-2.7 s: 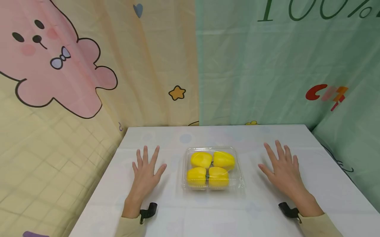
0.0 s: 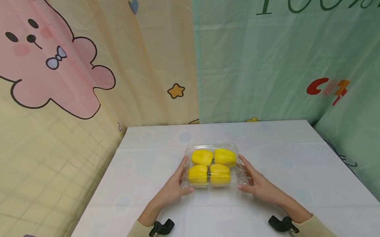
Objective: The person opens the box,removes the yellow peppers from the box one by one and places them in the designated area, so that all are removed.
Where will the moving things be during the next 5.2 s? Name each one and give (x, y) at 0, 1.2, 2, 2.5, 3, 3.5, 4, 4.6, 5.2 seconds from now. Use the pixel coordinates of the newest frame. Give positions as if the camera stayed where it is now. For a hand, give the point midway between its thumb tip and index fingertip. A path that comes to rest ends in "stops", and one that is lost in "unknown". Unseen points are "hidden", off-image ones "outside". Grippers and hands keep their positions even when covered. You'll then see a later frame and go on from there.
clear plastic clamshell box: (213, 167) (212, 166) (213, 165) (213, 165) (213, 164) (213, 163) (213, 162) (212, 161) (212, 157)
left hand: (189, 174) (186, 172) (187, 171) (186, 170) (185, 164) (184, 163) (183, 158) (183, 153) (183, 147)
right hand: (237, 171) (237, 169) (238, 169) (239, 168) (239, 164) (240, 160) (239, 157) (239, 151) (238, 145)

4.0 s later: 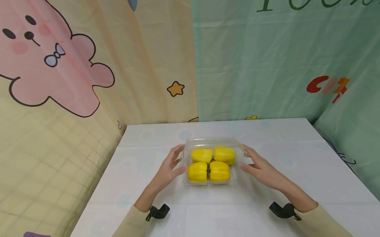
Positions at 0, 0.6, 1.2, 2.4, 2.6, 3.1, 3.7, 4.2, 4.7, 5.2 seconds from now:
clear plastic clamshell box: (213, 161) (212, 159) (212, 155) (212, 149) (211, 149) (212, 150) (212, 154) stops
left hand: (183, 156) (183, 151) (183, 145) (185, 144) (184, 145) (185, 146) (185, 148) (186, 148) (188, 148) (192, 148)
right hand: (239, 155) (239, 149) (238, 143) (235, 143) (235, 144) (235, 145) (235, 147) (235, 147) (235, 145) (229, 150)

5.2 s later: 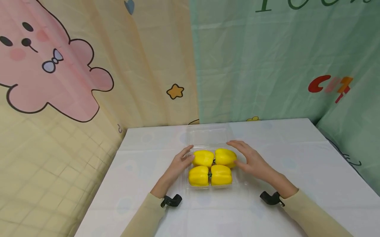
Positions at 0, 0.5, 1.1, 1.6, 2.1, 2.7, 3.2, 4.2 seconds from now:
left hand: (192, 151) (194, 152) (194, 152) (193, 152) (193, 153) (193, 153) (189, 154) (186, 164)
right hand: (230, 153) (224, 158) (223, 160) (223, 159) (223, 157) (223, 156) (223, 156) (226, 155)

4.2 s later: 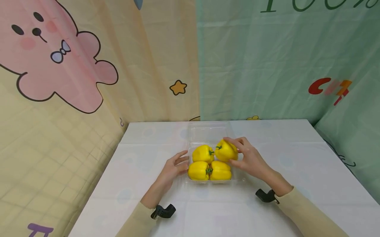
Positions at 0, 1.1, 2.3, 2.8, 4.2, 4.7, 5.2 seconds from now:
yellow bell pepper: (226, 150) (235, 147) (249, 145) (251, 147) (254, 152) stops
right hand: (226, 151) (237, 148) (252, 147) (254, 148) (257, 151) stops

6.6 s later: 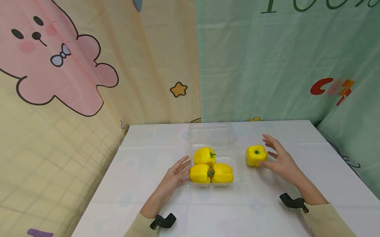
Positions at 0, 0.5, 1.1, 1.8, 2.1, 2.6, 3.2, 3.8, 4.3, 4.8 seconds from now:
right hand: (261, 150) (260, 147) (254, 144) (240, 143) (233, 146) (227, 150) (221, 159) (216, 169) (214, 172) (213, 174)

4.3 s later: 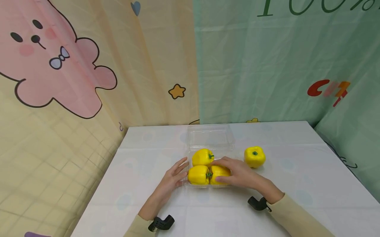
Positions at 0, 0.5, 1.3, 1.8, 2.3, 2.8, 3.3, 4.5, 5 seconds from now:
yellow bell pepper: (220, 175) (220, 175) (220, 175) (221, 174) (222, 173) (223, 171) (224, 170) (228, 167) (232, 165)
right hand: (212, 174) (211, 175) (213, 174) (213, 174) (214, 174) (215, 172) (215, 171) (219, 169) (224, 167)

